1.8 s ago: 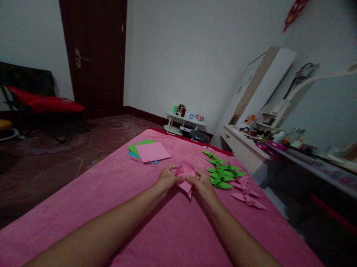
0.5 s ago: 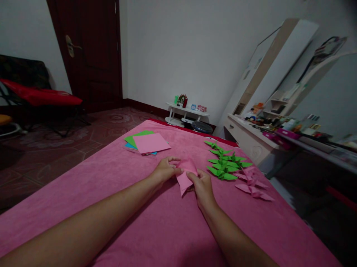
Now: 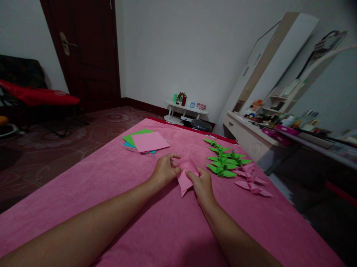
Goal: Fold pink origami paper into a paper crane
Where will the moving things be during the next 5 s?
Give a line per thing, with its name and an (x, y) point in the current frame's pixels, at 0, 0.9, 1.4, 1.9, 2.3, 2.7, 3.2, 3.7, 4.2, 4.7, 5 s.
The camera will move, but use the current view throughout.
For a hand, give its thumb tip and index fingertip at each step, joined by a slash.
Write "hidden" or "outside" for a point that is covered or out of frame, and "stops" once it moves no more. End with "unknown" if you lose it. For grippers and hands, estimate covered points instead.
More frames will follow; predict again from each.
folded pink origami paper: (187, 175) (191, 171) (191, 172) (194, 174) (196, 172) (199, 175) (196, 170) (191, 172) (191, 175) stops
left hand: (182, 169)/(181, 159) (185, 159)/(186, 165) (187, 164)/(188, 168) (191, 173)/(192, 162) (191, 171)/(191, 163) (194, 174)/(195, 164) (190, 170)/(190, 161) (188, 170)/(186, 168) (185, 168)/(187, 168) (187, 171)/(187, 170) (189, 172)/(186, 171)
right hand: (188, 171)/(189, 176) (191, 168)/(190, 165) (189, 170)/(188, 165) (193, 170)/(192, 164) (192, 174)/(191, 166) (192, 170)/(185, 167) (192, 172)/(194, 165) (190, 169)/(190, 166) (189, 170)/(189, 168) (188, 171)/(189, 170) (189, 173)/(191, 174)

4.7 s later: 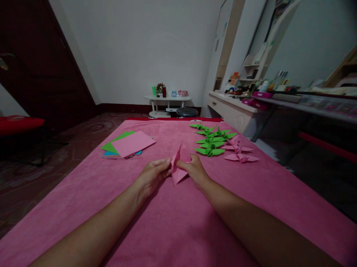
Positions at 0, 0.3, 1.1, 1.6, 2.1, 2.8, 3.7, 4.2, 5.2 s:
folded pink origami paper: (178, 166) (178, 167) (177, 168) (176, 169) (177, 168) (175, 171) (175, 174) stops
left hand: (173, 162)/(174, 161) (175, 162)/(173, 162) (174, 162)/(172, 164) (171, 157)/(171, 164) (171, 156)/(174, 162) (171, 156)/(169, 153) (168, 154)/(172, 158) (169, 155)/(172, 157) (168, 155)/(170, 156)
right hand: (175, 162)/(176, 160) (176, 163)/(178, 163) (174, 166)/(179, 167) (174, 165)/(175, 165) (174, 164)/(178, 167) (173, 167)/(176, 170) (171, 169)/(172, 173) (171, 170)/(170, 172) (168, 170)/(168, 172)

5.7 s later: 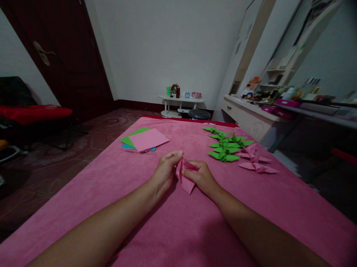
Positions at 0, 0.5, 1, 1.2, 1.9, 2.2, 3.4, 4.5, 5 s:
folded pink origami paper: (187, 175) (187, 174) (193, 166) (194, 166) (184, 149) (186, 150) (182, 153) (182, 156) (184, 160)
left hand: (184, 155)/(181, 158) (189, 158)/(184, 162) (188, 162)/(187, 166) (189, 164)/(188, 167) (179, 157)/(179, 156) (184, 159)/(180, 160) (182, 157)/(182, 161) (178, 151)/(180, 149) (182, 167)/(182, 168)
right hand: (183, 172)/(183, 175) (184, 171)/(189, 174) (192, 163)/(196, 167) (191, 164)/(197, 167) (194, 156)/(196, 147) (191, 159)/(190, 156) (192, 161)/(191, 161) (192, 161)/(192, 163) (189, 166)/(190, 164)

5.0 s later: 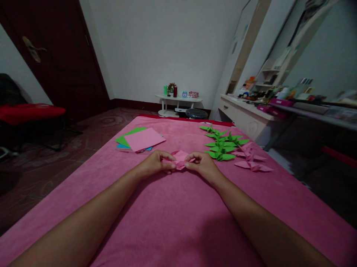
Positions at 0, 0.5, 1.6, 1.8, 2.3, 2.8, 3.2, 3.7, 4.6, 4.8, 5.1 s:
left hand: (177, 166)/(177, 167) (180, 167)/(182, 166) (181, 160)/(181, 164) (181, 160)/(182, 163) (180, 160)/(182, 163) (182, 161)/(182, 162) (182, 161)/(182, 163) (183, 163)/(181, 164) (182, 161)/(181, 165) (183, 164)/(182, 167) (182, 169)/(181, 168)
right hand: (185, 165)/(186, 163) (187, 164)/(187, 157) (197, 154)/(193, 149) (194, 155)/(191, 153) (192, 155)/(191, 157) (192, 157)/(192, 158) (192, 155)/(196, 152) (193, 154)/(200, 151) (188, 159)/(191, 153) (186, 162)/(187, 161) (185, 165)/(187, 167)

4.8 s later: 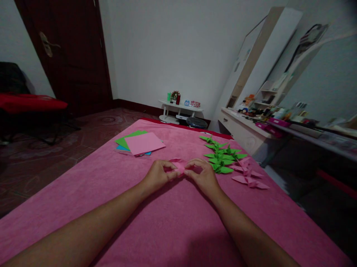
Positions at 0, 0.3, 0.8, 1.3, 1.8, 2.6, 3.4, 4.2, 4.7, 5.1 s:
folded pink origami paper: (179, 166) (179, 168) (178, 170) (179, 172) (178, 171) (179, 171) (179, 172) stops
left hand: (182, 173)/(180, 176) (181, 178)/(179, 177) (176, 180)/(178, 180) (176, 177)/(175, 181) (176, 178)/(174, 182) (178, 178)/(176, 181) (179, 178)/(175, 179) (176, 176)/(175, 179) (177, 177)/(176, 180) (177, 179)/(177, 175)
right hand: (185, 171)/(186, 170) (183, 174)/(185, 177) (184, 177)/(183, 179) (186, 177)/(186, 182) (182, 177)/(182, 179) (182, 176)/(181, 179) (184, 177)/(183, 182) unknown

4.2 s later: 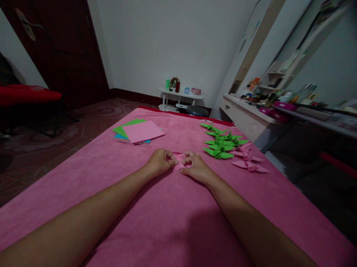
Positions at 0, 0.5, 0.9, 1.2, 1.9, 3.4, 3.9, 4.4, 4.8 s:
folded pink origami paper: (180, 160) (180, 160) (180, 160) (180, 157) (183, 154) (185, 161) (180, 166) stops
left hand: (176, 162)/(175, 165) (177, 163)/(176, 166) (177, 165)/(177, 161) (178, 160)/(173, 139) (180, 152)/(176, 157) (184, 159)/(183, 153) (173, 162)/(182, 155) (176, 163)/(180, 161) (178, 159)/(178, 159)

